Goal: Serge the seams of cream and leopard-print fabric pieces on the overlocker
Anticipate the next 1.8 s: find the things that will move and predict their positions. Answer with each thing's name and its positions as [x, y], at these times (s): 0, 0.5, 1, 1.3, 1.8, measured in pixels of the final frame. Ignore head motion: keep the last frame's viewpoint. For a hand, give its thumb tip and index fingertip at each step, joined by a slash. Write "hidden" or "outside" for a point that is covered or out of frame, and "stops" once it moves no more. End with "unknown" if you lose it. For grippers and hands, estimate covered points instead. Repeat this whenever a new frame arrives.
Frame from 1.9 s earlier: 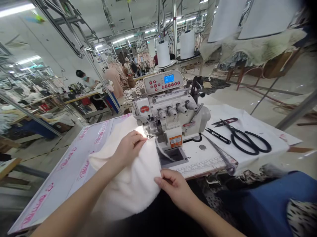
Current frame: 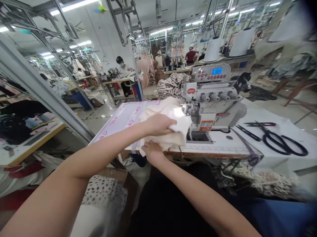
cream and leopard-print garment: [166, 118] [166, 129] [168, 145] [169, 147] [168, 150]
left hand: [174, 130]/[169, 130] [148, 147]/[155, 142] [175, 200]/[181, 189] [164, 195]/[173, 192] [166, 197]/[174, 195]
right hand: [146, 153]/[139, 152] [198, 179]/[196, 169] [181, 202]/[176, 192] [188, 211]/[183, 201] [186, 218]/[183, 220]

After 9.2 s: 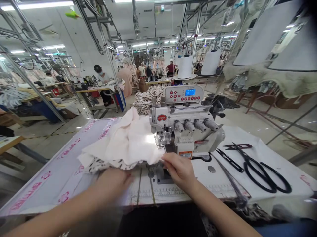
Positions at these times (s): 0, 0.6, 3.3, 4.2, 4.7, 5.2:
cream and leopard-print garment: [124, 144] [122, 144] [87, 205] outside hidden hidden
left hand: [139, 183]/[134, 187] [150, 164]/[157, 160] unknown
right hand: [166, 162]/[161, 160] [166, 166]/[162, 169] [88, 187]/[90, 180] unknown

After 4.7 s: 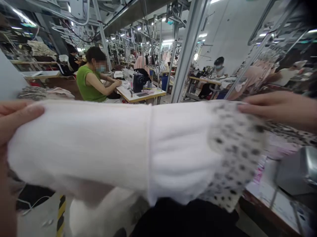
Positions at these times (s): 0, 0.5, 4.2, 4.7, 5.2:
cream and leopard-print garment: [144, 148] [115, 168] hidden hidden hidden
cream fabric piece: hidden hidden [270, 191] [292, 214] [283, 208]
right hand: [237, 91]/[230, 107] [161, 143]/[159, 135] outside outside unknown

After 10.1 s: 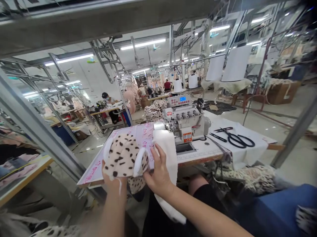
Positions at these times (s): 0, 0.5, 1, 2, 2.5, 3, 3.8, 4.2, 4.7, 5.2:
cream fabric piece: [169, 165] [169, 165] [169, 165] [169, 165] [169, 165] [169, 165] [169, 165] [169, 165] [177, 154] [183, 147]
leopard-print fabric piece: [126, 158] [138, 161] [172, 195] [155, 189] [146, 154] [156, 149] [162, 159] [163, 155] [163, 154] [166, 154]
right hand: [149, 169]/[151, 149] [154, 165]/[148, 151] [162, 171]/[157, 173] [177, 150]/[176, 153] [177, 142]/[175, 140] [183, 171]/[181, 169] [173, 169]/[173, 171] [173, 160]/[176, 165] [170, 164]/[172, 170] [178, 137]/[177, 137]

